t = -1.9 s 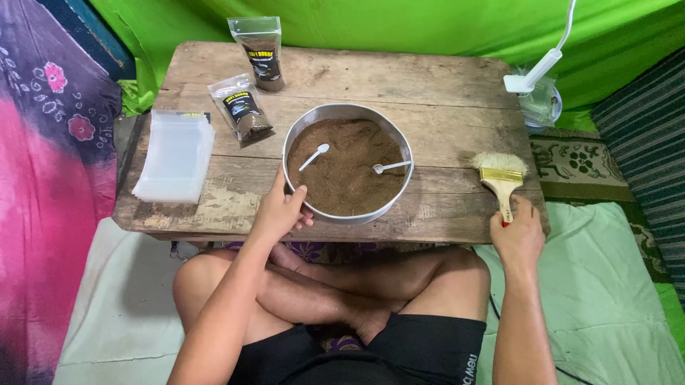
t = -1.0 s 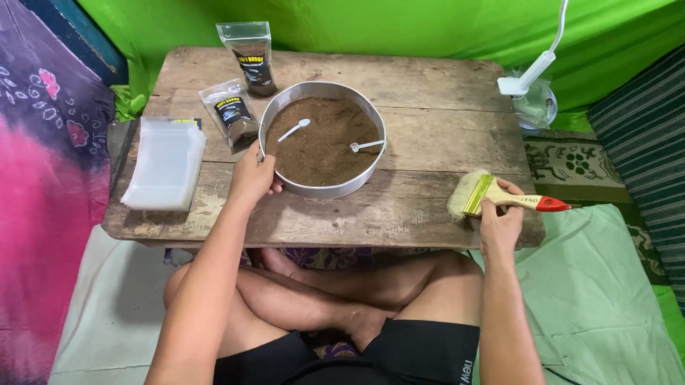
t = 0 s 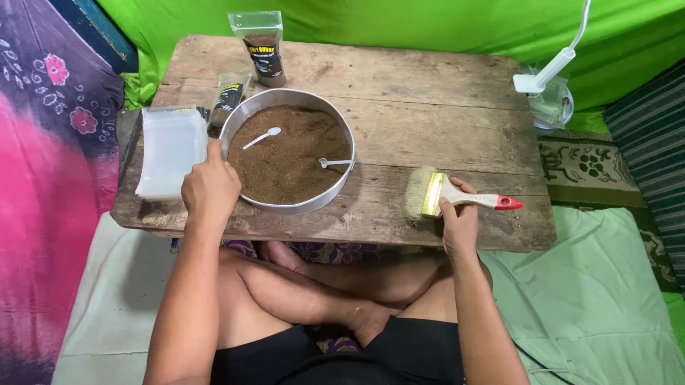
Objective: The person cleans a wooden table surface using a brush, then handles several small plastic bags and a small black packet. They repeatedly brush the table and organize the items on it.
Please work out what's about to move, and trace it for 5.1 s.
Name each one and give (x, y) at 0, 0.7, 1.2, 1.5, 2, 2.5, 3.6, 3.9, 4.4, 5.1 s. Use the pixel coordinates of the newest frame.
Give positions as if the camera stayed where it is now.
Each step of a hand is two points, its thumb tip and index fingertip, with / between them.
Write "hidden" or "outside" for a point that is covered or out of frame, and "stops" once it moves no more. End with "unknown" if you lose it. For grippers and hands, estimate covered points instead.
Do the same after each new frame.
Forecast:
round metal pan of brown powder: (287, 151) (287, 150) (265, 143) stops
paintbrush with red-tipped handle: (451, 196) (374, 200) (433, 184) (392, 176) (360, 166) (374, 159) (594, 215) (454, 203) (589, 193) (543, 166)
left hand: (224, 165)/(219, 149) (220, 162)/(217, 143) (222, 165)/(213, 141) (204, 153)/(201, 148) (165, 150)/(144, 134) (109, 140)/(122, 130) (107, 153)/(123, 143) (110, 165)/(117, 155) (123, 168)/(131, 163) (122, 171)/(130, 165)
right hand: (441, 198)/(453, 181) (361, 203)/(377, 185) (423, 187)/(436, 170) (384, 178)/(392, 160) (353, 175)/(355, 149) (359, 166)/(371, 141) (583, 218)/(600, 198) (445, 206)/(453, 184) (579, 196)/(590, 186) (543, 179)/(547, 161)

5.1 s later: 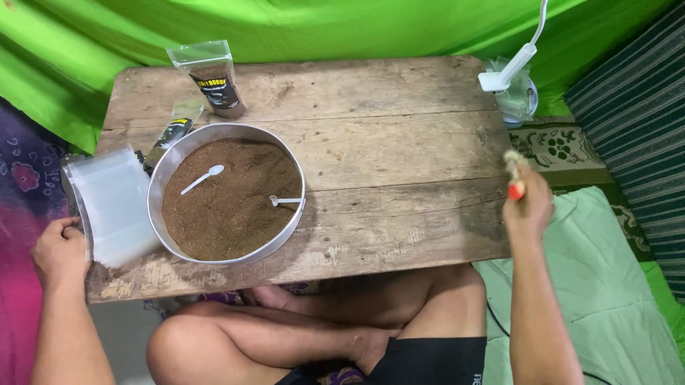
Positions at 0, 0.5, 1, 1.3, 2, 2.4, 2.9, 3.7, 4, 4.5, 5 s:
paintbrush with red-tipped handle: (516, 174) (518, 217) (485, 117) (484, 74) (437, 69) (398, 67) (351, 50) (324, 69) (313, 90) (371, 90) (343, 254)
left hand: (65, 232)/(75, 223) (63, 226)/(73, 219) (63, 225)/(68, 219) (58, 225)/(63, 217) (58, 222)/(58, 224) (56, 214)/(57, 227) (63, 204)/(69, 224) (69, 205)/(77, 230) (67, 206)/(74, 228) (74, 206)/(78, 228) (67, 211)/(73, 234)
right hand: (518, 187)/(520, 169) (514, 225)/(522, 206) (488, 129)/(482, 115) (487, 84)/(488, 66) (445, 75)/(449, 72) (402, 77)/(400, 66) (355, 59)/(354, 54) (316, 77)/(319, 67) (309, 95)/(304, 93) (368, 100)/(354, 88) (336, 246)/(326, 239)

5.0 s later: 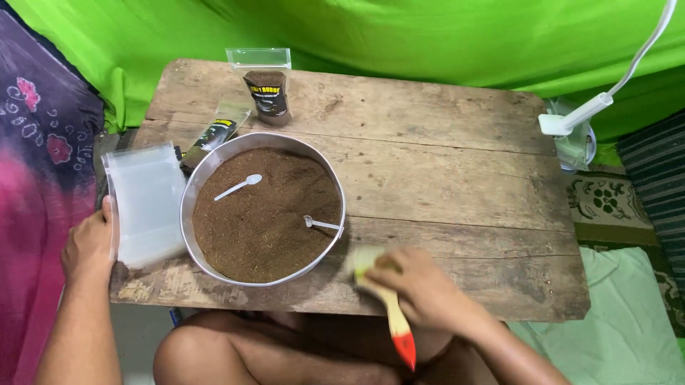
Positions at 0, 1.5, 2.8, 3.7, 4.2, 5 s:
paintbrush with red-tipped handle: (384, 295) (409, 366) (426, 237) (451, 358) (384, 299) (439, 109)
left hand: (107, 199)/(108, 220) (108, 191)/(106, 214) (103, 194)/(104, 212) (95, 191)/(98, 214) (100, 195)/(100, 215) (105, 200)/(105, 214)
right hand: (379, 286)/(367, 274) (405, 362)/(391, 334) (419, 245)/(421, 244) (450, 372)/(440, 331) (411, 296)/(375, 278) (439, 124)/(438, 101)

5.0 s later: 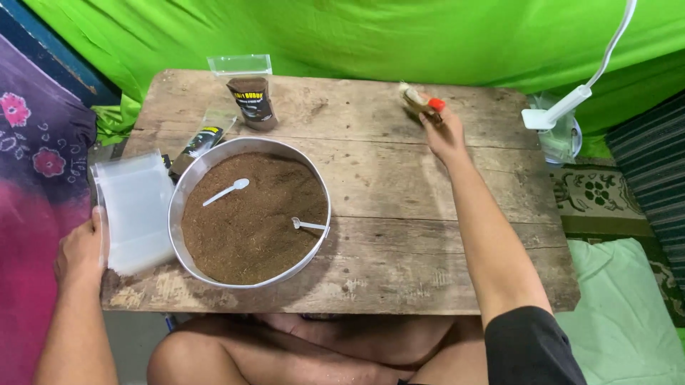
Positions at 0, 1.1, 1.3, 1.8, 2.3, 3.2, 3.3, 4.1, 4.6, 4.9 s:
paintbrush with red-tipped handle: (422, 106) (548, 260) (396, 372) (453, 346) (508, 229) (542, 119) (511, 119) (412, 69) (355, 85) (358, 154)
left hand: (98, 210)/(99, 224) (99, 200)/(103, 216) (98, 198)/(100, 218) (100, 199)/(102, 215) (97, 203)/(100, 219) (96, 207)/(90, 223) (100, 206)/(93, 223) (89, 210)/(83, 224) (96, 205)/(93, 219) (98, 205)/(96, 218)
right hand: (422, 120)/(420, 97) (552, 286)/(561, 255) (409, 368)/(392, 346) (463, 348)/(457, 324) (528, 239)/(518, 227) (541, 136)/(543, 115) (516, 136)/(521, 121) (409, 78)/(410, 68) (369, 90)/(348, 78) (357, 155)/(344, 152)

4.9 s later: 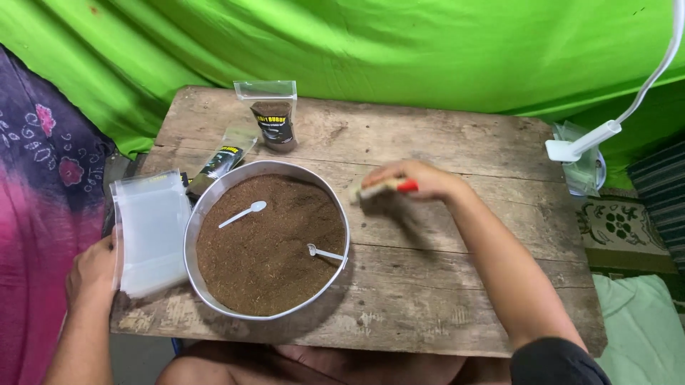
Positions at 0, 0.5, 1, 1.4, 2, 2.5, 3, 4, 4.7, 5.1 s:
round metal pan of brown powder: (267, 240) (267, 240) (267, 240) (267, 240) (272, 238) (345, 242) (497, 217) (514, 214) stops
paintbrush with red-tipped handle: (380, 189) (506, 366) outside (534, 301) (567, 320) (576, 322) (579, 319) (573, 314) (589, 304) (587, 306)
fuller labeled pouch of brown powder: (270, 115) (270, 115) (270, 115) (270, 115) (270, 115) (270, 115) (270, 115) (269, 102) (521, 89) (531, 105)
left hand: (119, 228)/(116, 239) (113, 224)/(113, 242) (71, 235)/(89, 223) (178, 297)/(184, 272) (218, 295)/(184, 263) (287, 291)/(261, 251) (440, 240)/(421, 199) (289, 112)/(228, 89) (521, 113)/(504, 73) (520, 134)/(492, 84)
right hand: (379, 191)/(366, 186) (477, 341)/(459, 326) outside (539, 317)/(534, 278) (575, 326)/(577, 314) (580, 327)/(582, 315) (581, 325)/(583, 312) (583, 328)/(583, 314) (595, 324)/(597, 304) (595, 326)/(599, 308)

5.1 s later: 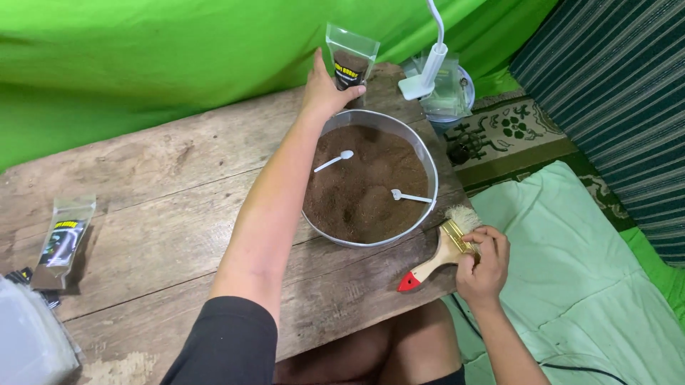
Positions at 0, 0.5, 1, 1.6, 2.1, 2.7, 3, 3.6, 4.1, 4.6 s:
paintbrush with red-tipped handle: (444, 247) (441, 252) (440, 250) (445, 252) (444, 248) (426, 269) (429, 274) stops
stack of empty clear plastic bags: (30, 336) (30, 336) (30, 336) (30, 336) (30, 336) (30, 336) (30, 336) (30, 336) (30, 327) (18, 345)
thinner labeled pouch of brown powder: (64, 242) (102, 196) (148, 139) (295, 87) (289, 101) stops
left hand: (361, 92)/(315, 50) (105, 194)/(56, 174) (165, 143)/(115, 97) (306, 110)/(281, 82) (226, 229)/(227, 209) outside outside outside (42, 345)/(22, 348) (37, 357)/(20, 352)
right hand: (469, 255)/(466, 238) (466, 260)/(459, 248) (466, 259)/(460, 243) (468, 259)/(464, 244) (469, 256)/(463, 245) (431, 262)/(450, 243) (378, 250)/(385, 217) (260, 303)/(247, 290) (62, 349)/(74, 307) (58, 365)/(62, 318)

